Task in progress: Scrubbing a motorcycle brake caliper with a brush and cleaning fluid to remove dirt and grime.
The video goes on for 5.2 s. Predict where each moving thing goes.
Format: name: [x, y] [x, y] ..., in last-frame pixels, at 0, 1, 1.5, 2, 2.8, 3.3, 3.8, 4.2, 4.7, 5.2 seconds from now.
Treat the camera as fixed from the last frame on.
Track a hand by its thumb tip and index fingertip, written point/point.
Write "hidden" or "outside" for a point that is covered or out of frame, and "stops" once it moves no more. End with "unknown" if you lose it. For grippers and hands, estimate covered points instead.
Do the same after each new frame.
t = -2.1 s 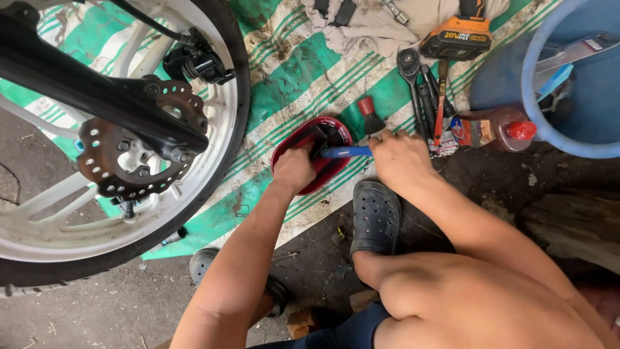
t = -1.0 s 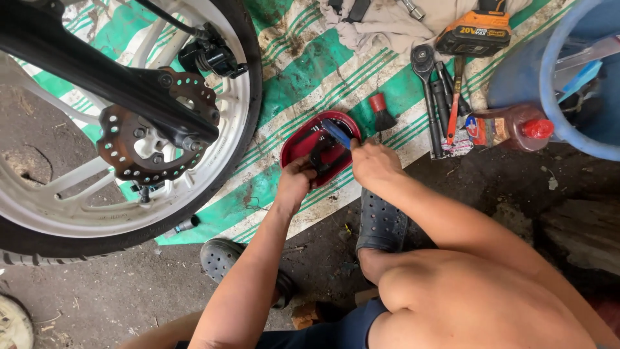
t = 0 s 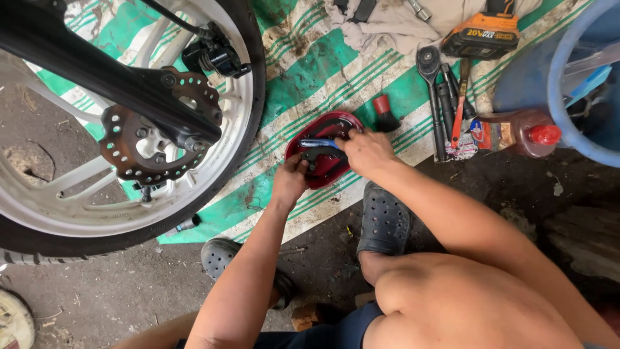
blue-handled wire brush: [329, 143] [351, 145] [364, 146] [361, 143] [343, 158] [356, 150] [340, 150] [352, 157] [353, 168] [352, 173]
left hand: [305, 163]/[308, 157] [298, 162]/[303, 153] [302, 158]/[308, 152] [300, 158]/[305, 153] [327, 163]/[305, 143] [319, 163]/[312, 139] [321, 159]/[312, 135] [321, 160]/[315, 139] [320, 168]/[325, 152] [330, 163]/[325, 153]
right hand: [354, 150]/[340, 144] [373, 169]/[359, 151] [383, 161]/[374, 145] [376, 155]/[365, 142] [359, 169]/[349, 154] [370, 158]/[364, 152] [355, 174]/[346, 152] [368, 178]/[361, 160] [368, 180]/[358, 164] [375, 185]/[367, 175]

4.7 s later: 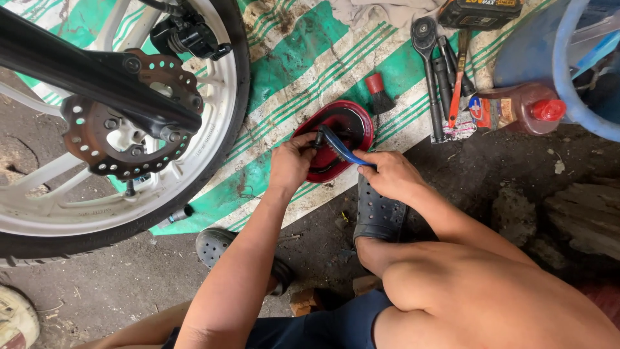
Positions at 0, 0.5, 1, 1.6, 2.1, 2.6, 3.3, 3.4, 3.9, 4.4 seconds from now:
blue-handled wire brush: [348, 155] [347, 160] [347, 130] [339, 126] [337, 131] [341, 142] [369, 142] [372, 140] [336, 128] [349, 155]
black metal brake caliper bracket: [317, 141] [319, 138] [315, 137] [317, 137] [317, 134] [316, 133] [310, 146] [308, 146] [297, 151] [298, 151]
left hand: [313, 155]/[318, 139] [324, 150]/[318, 139] [312, 148]/[312, 142] [311, 143]/[315, 139] [308, 133]/[312, 129] [307, 132]/[312, 130] [306, 132]/[306, 130] [307, 137]/[304, 132] [300, 152]/[296, 142] [299, 146]/[295, 140]
right hand: [363, 167]/[353, 151] [371, 172]/[363, 162] [362, 152]/[361, 145] [361, 141]/[349, 123] [349, 157]/[343, 136] [353, 162]/[345, 142] [386, 158]/[377, 142] [393, 154]/[383, 139] [353, 138]/[355, 137] [371, 170]/[360, 154]

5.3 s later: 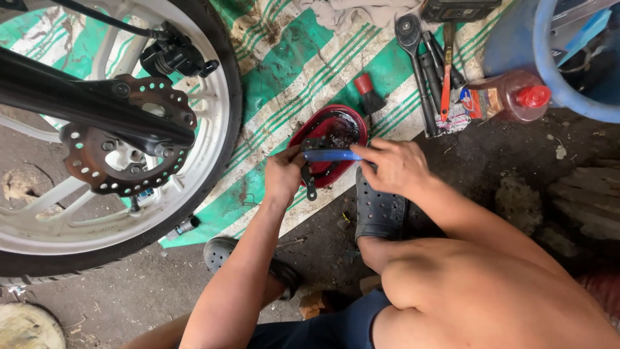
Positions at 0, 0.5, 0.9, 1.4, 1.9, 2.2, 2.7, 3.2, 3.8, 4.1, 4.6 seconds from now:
blue-handled wire brush: [341, 155] [368, 143] [350, 153] [344, 146] [344, 146] [354, 147] [355, 147] [349, 140] [332, 147] [337, 154] [338, 150]
black metal brake caliper bracket: [307, 163] [307, 157] [313, 149] [312, 148] [315, 145] [310, 141] [319, 145] [320, 143] [300, 146] [296, 153] [317, 153]
left hand: [305, 155]/[303, 147] [303, 154]/[303, 145] [307, 152]/[309, 141] [308, 151]/[308, 139] [307, 149]/[313, 141] [300, 146]/[307, 141] [312, 146]/[319, 143] [314, 146]/[319, 147] [294, 154]/[297, 147] [292, 154]/[296, 148] [305, 155]/[310, 150]
right hand: [367, 159]/[354, 147] [386, 152]/[376, 140] [364, 169]/[359, 157] [359, 162]/[355, 150] [364, 158]/[358, 147] [373, 159]/[364, 146] [373, 155]/[363, 143] [368, 149]/[356, 138] [351, 160]/[351, 147] [355, 160]/[354, 155] [359, 158]/[346, 147]

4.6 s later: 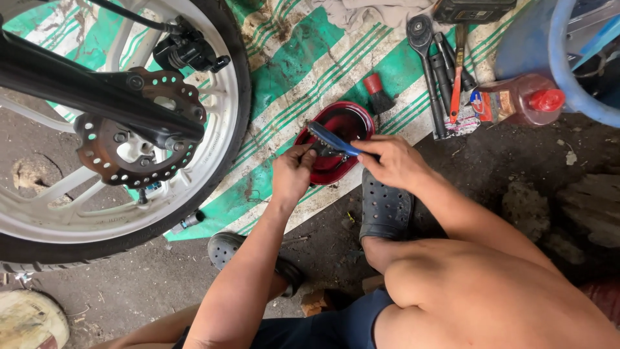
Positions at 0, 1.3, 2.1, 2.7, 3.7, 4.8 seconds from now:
blue-handled wire brush: [344, 147] [352, 137] [354, 120] [351, 157] [339, 156] [375, 144]
black metal brake caliper bracket: [323, 149] [323, 144] [311, 143] [316, 148] [315, 140] [318, 145]
left hand: [310, 151]/[315, 147] [311, 148]/[316, 146] [302, 144]/[308, 138] [314, 149]/[314, 137] [310, 141]/[306, 131] [307, 148]/[313, 137]
right hand: [365, 156]/[352, 145] [371, 144]/[358, 133] [368, 136]/[372, 132] [372, 172]/[360, 156] [359, 171]/[351, 157] [393, 148]/[384, 140]

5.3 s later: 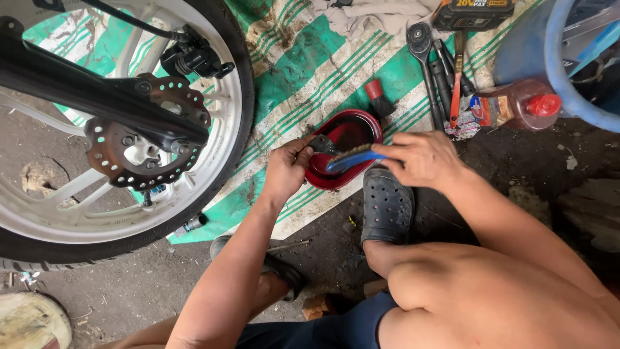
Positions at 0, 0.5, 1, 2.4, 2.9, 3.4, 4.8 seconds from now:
blue-handled wire brush: [362, 157] [370, 142] [355, 137] [335, 159] [346, 157] [354, 148] [354, 161]
black metal brake caliper bracket: [320, 146] [300, 145] [302, 158] [306, 153] [302, 152] [300, 156] [312, 163]
left hand: [308, 148]/[315, 139] [291, 146]/[297, 136] [294, 162]/[296, 147] [298, 152]/[303, 141] [295, 149]/[300, 138] [292, 151]/[300, 141] [306, 165]/[312, 161]
right hand: [384, 159]/[374, 150] [388, 155]/[386, 151] [367, 150]/[367, 158] [359, 169]/[347, 156] [369, 166]/[358, 154] [367, 166]/[362, 153] [362, 173]/[358, 162]

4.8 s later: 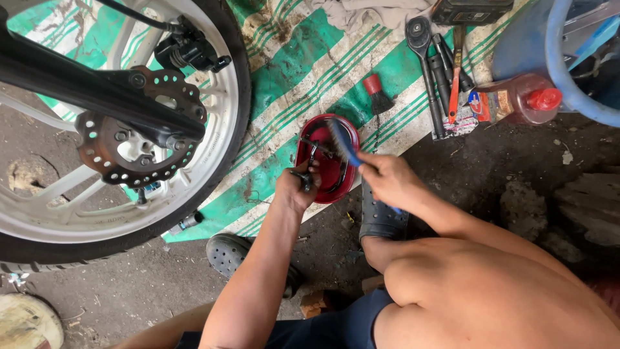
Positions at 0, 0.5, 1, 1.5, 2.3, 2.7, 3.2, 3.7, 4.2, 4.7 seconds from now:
blue-handled wire brush: [354, 158] [354, 162] [345, 171] [364, 159] [365, 151] [353, 145] [346, 143] [351, 139] [367, 137] [344, 153]
black metal brake caliper bracket: [311, 161] [327, 163] [324, 156] [331, 146] [302, 147] [303, 135] [316, 133] [316, 136] [318, 138] [323, 141]
left hand: [305, 163]/[311, 158] [317, 156]/[322, 156] [338, 170]/[316, 148] [321, 160]/[328, 154] [280, 142]/[281, 139] [285, 137]/[285, 133] [308, 137]/[310, 134] [305, 141]/[306, 138] [308, 151]/[310, 149] [313, 152]/[316, 150]
right hand: [361, 171]/[357, 159] [364, 178]/[362, 166] [353, 188]/[354, 177] [373, 179]/[373, 171] [379, 171]/[368, 147] [363, 166]/[355, 147] [375, 141]/[361, 135] [379, 138]/[365, 132] [390, 144]/[379, 135] [373, 151]/[363, 144]

